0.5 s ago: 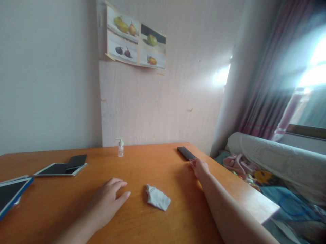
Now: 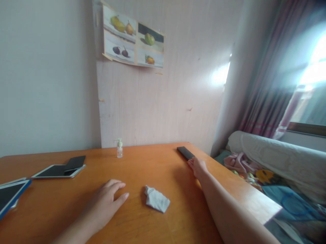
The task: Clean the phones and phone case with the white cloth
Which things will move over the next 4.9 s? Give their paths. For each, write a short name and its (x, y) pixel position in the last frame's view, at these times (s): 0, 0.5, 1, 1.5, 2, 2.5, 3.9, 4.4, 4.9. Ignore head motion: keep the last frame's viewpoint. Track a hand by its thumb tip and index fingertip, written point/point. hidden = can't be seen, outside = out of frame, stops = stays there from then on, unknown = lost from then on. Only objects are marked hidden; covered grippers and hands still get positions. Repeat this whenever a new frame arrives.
white smartphone: (9, 197) (9, 197) (9, 197) (9, 197) (9, 197) (9, 197) outside (77, 178) (142, 170)
blue phone case: (14, 201) (14, 201) (14, 201) (14, 201) (14, 201) (14, 201) (7, 206) (86, 178) (144, 171)
left hand: (126, 192)/(126, 187) (126, 192)/(126, 187) (127, 193)/(127, 188) (124, 191)/(123, 185) (107, 185)/(105, 181) (75, 182)/(65, 179) (7, 208)/outside (79, 185)/(64, 184) (140, 179)/(129, 177)

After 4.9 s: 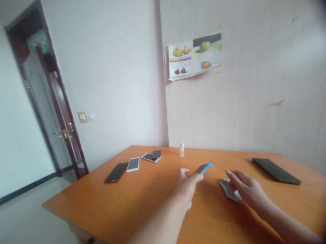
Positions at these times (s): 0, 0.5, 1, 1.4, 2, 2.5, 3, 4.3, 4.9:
white smartphone: (203, 169) (212, 183) (211, 184) (210, 185) (210, 186) (208, 184) (207, 186) (204, 192) (203, 190)
blue phone case: (206, 169) (220, 189) (217, 193) (216, 195) (215, 197) (212, 194) (211, 196) (209, 205) (197, 192)
left hand: (202, 176)/(192, 171) (217, 197)/(203, 178) (204, 174)/(206, 178) (202, 175)/(204, 181) (201, 174)/(200, 184) (201, 173)/(200, 181) (200, 173)/(199, 181) (203, 174)/(204, 181) (198, 171)/(199, 179)
right hand: (227, 172)/(226, 178) (226, 175)/(222, 175) (227, 172)/(223, 173) (227, 173)/(222, 173) (225, 173)/(229, 180) (222, 175)/(223, 179) (221, 177)/(226, 182) (221, 182)/(222, 185) (221, 180)/(221, 184)

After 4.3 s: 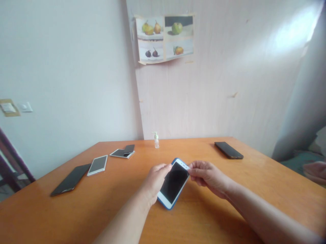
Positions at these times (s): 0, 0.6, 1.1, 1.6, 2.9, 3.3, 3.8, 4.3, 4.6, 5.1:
white cloth: (197, 177) (197, 177) (197, 177) (197, 177) (197, 177) (198, 172) (200, 171) (196, 179) (191, 177) (191, 173)
white smartphone: (174, 183) (173, 181) (183, 171) (182, 179) (177, 175) (176, 176) (176, 175) (175, 180) stops
blue phone case: (178, 195) (168, 184) (150, 168) (146, 168) (143, 168) stops
left hand: (173, 165)/(175, 172) (170, 163)/(171, 170) (148, 157)/(147, 162) (142, 159)/(139, 158) (177, 187)/(176, 169) (180, 186)/(174, 170) (181, 182)/(173, 166) (186, 173)/(186, 173) (187, 177)/(184, 178) (178, 169)/(178, 169)
right hand: (189, 170)/(191, 172) (189, 168)/(189, 172) (197, 161)/(197, 164) (194, 164)/(195, 169) (201, 157)/(203, 163) (197, 170)/(197, 166) (198, 166)/(199, 168) (188, 171)/(190, 172) (186, 172)/(189, 173) (189, 172)/(187, 174)

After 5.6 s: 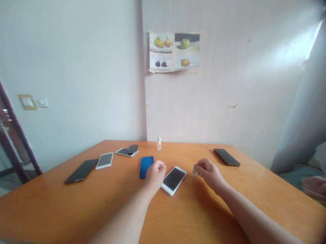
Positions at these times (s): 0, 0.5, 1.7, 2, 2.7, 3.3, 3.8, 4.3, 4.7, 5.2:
white cloth: (196, 170) (187, 164) (185, 177) (173, 180) (180, 176) (173, 178) (177, 173) (175, 173) (174, 174) (172, 174)
left hand: (164, 167)/(164, 167) (165, 169)/(163, 171) (174, 199)/(170, 182) (174, 195)/(170, 180) (175, 196)/(168, 176) (173, 193)/(169, 174) (173, 193)/(169, 175) (172, 191)/(168, 174) (172, 192)/(168, 170) (173, 194)/(168, 170)
right hand: (197, 168)/(198, 166) (189, 161)/(189, 160) (185, 175)/(184, 177) (176, 185)/(172, 188) (181, 185)/(176, 179) (177, 184)/(172, 181) (177, 181)/(172, 176) (171, 188)/(164, 181) (171, 186)/(165, 179) (177, 179)/(172, 173)

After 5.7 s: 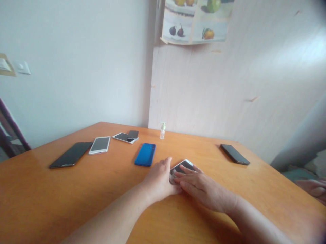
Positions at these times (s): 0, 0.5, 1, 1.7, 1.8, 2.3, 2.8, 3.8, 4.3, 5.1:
white cloth: (174, 177) (178, 178) (178, 177) (186, 172) (183, 172) (191, 168) (185, 170) stops
small clear spray bottle: (162, 131) (162, 131) (162, 131) (162, 131) (162, 131) (162, 131) (162, 131) (162, 131) (166, 130) (199, 168)
left hand: (180, 188)/(173, 160) (182, 190)/(173, 158) (184, 191)/(174, 159) (182, 192)/(174, 162) (182, 192)/(174, 163) (181, 193)/(175, 165) (184, 192)/(174, 164) (171, 162)/(171, 165) (173, 165)/(172, 167) (173, 165)/(172, 168)
right hand: (183, 186)/(171, 182) (185, 187)/(172, 184) (185, 186)/(174, 184) (190, 178)/(183, 174) (190, 178)/(182, 173) (192, 176)/(185, 170) (192, 172)/(185, 167) unknown

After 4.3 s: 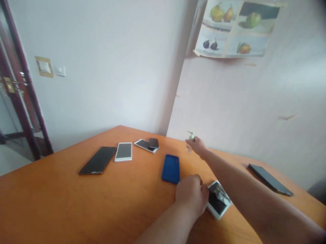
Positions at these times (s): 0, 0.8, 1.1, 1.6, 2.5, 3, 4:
small clear spray bottle: (191, 142) (239, 194) (237, 195) (238, 194) (253, 202) (250, 202) hidden
right hand: (186, 141)/(190, 143) (232, 199)/(224, 182) (230, 199)/(223, 185) (234, 198)/(225, 185) (243, 192)/(236, 173) (235, 193)/(231, 176) unknown

